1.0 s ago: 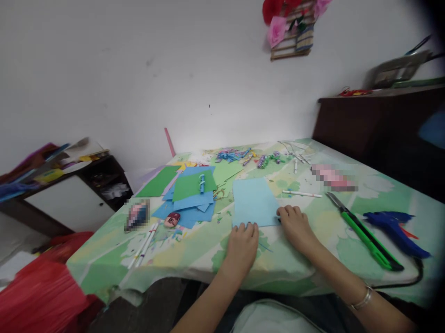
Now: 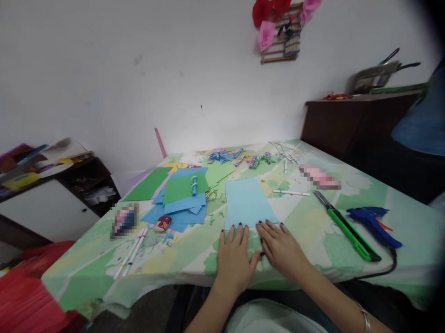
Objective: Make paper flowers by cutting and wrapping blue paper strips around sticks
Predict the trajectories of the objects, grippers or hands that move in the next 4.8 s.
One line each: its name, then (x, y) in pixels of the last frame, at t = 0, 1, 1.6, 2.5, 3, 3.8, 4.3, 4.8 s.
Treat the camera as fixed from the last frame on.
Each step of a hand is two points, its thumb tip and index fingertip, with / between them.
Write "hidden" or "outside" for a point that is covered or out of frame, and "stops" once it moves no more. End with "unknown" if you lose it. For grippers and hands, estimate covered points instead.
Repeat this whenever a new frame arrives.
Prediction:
green utility knife: (346, 228) (346, 228) (346, 228) (346, 228) (346, 228) (346, 228) (346, 228) (333, 226)
left hand: (258, 251)/(250, 227) (235, 222)/(236, 221) (248, 235)/(256, 229) (228, 238)/(241, 233) (219, 238)/(230, 237) (232, 239)/(241, 231) (221, 240)/(233, 234) (232, 220)/(231, 220)
right hand: (266, 241)/(256, 227) (271, 219)/(270, 218) (270, 220)/(264, 215) unknown

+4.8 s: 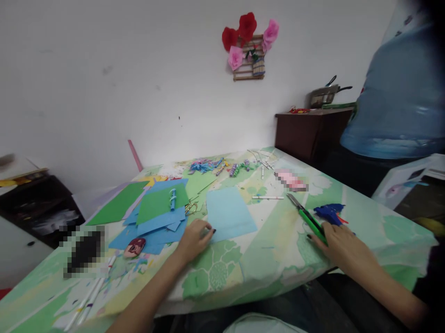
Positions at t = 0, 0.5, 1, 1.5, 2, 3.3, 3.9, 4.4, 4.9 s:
green utility knife: (303, 225) (294, 225) (290, 229) (291, 230) (288, 232) (286, 238) (285, 239) (278, 239) (275, 240)
left hand: (212, 232)/(212, 232) (226, 233)/(226, 235) (225, 234)/(235, 227) (233, 232)/(249, 230) (232, 230)/(249, 231) (233, 230)/(244, 233) (232, 230)/(241, 232) (232, 230)/(242, 225) (233, 230)/(240, 224)

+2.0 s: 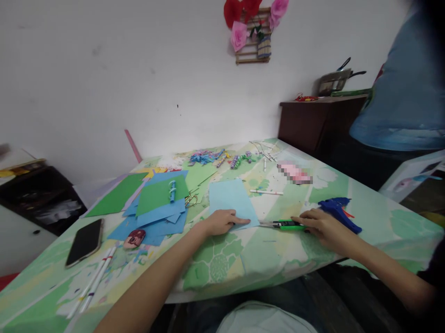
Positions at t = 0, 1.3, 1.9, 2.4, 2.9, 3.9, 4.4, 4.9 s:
green utility knife: (291, 225) (289, 231) (288, 232) (281, 232) (278, 233) (272, 233) (272, 235) (263, 235)
left hand: (233, 222)/(251, 223) (234, 222)/(245, 225) (233, 222)/(242, 224) (233, 222)/(243, 217) (235, 223)/(241, 216) (235, 223)/(239, 218) (236, 224)/(240, 211) (236, 224)/(240, 209)
right hand: (310, 226)/(291, 220) (308, 233)/(289, 225) (306, 234)/(286, 226) (302, 235)/(282, 226) (300, 236)/(279, 227) (296, 235)/(273, 228) (297, 239)/(274, 229) (283, 240)/(265, 230)

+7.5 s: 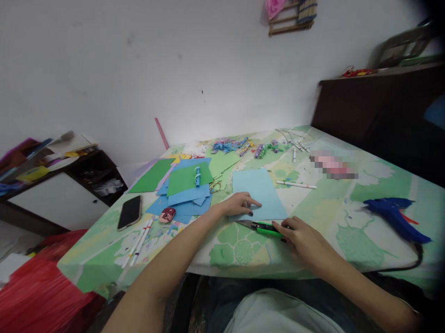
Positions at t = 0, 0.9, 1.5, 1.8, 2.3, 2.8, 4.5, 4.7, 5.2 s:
green utility knife: (270, 230) (298, 240) (329, 215) stops
light blue paper strip: hidden hidden hidden hidden (256, 184) (258, 198) (214, 190) (213, 189) (231, 187)
gold-handled scissors: (216, 186) (216, 186) (216, 186) (216, 186) (216, 186) (216, 186) hidden (220, 182) (265, 177)
left hand: (252, 213)/(262, 206) (242, 197)/(242, 190) (239, 190)/(231, 187) (240, 190)/(233, 185) (247, 186)/(243, 178) (245, 181)/(245, 172) (219, 170)/(218, 170) (217, 169)/(218, 170) (236, 176)/(239, 183)
right hand: (293, 238)/(271, 224) (323, 247)/(298, 231) (305, 213)/(294, 204) (267, 228)/(261, 219) (263, 177)/(257, 176) (259, 190)/(251, 187) unknown

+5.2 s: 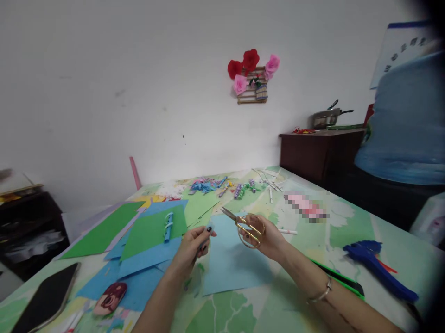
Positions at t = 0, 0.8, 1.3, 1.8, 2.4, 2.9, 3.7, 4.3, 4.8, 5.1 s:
light blue paper strip: (207, 242) (224, 242) (225, 240) (226, 241) (226, 241) (218, 230) (236, 245) (235, 241) stops
gold-handled scissors: (243, 227) (243, 253) (242, 253) (243, 254) (243, 254) (245, 247) stops
left hand: (212, 228)/(216, 235) (226, 235)/(228, 245) (227, 236)/(230, 245) (228, 237)/(231, 244) (228, 237)/(231, 244) (218, 232)/(221, 229) (233, 248)/(238, 239) (234, 246)/(233, 241) (233, 245)/(229, 243) (233, 245)/(229, 240)
right hand: (251, 219)/(251, 225) (233, 253)/(235, 256) (232, 252)/(236, 258) (232, 253)/(235, 260) (231, 254)/(238, 261) (240, 250)/(239, 245) (238, 247)/(233, 241) (239, 245)/(235, 245) (237, 244)/(237, 243) (235, 246)/(239, 245)

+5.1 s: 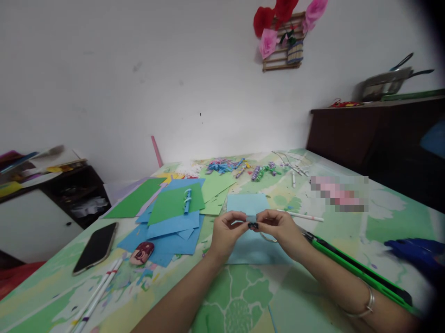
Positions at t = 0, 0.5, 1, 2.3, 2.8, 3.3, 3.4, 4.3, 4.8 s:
left hand: (252, 225)/(247, 220) (252, 225)/(246, 219) (253, 226)/(246, 219) (254, 228)/(248, 214) (253, 230)/(243, 207) (253, 230)/(245, 209) (252, 230)/(245, 209) (245, 230)/(241, 208) (256, 224)/(253, 227)

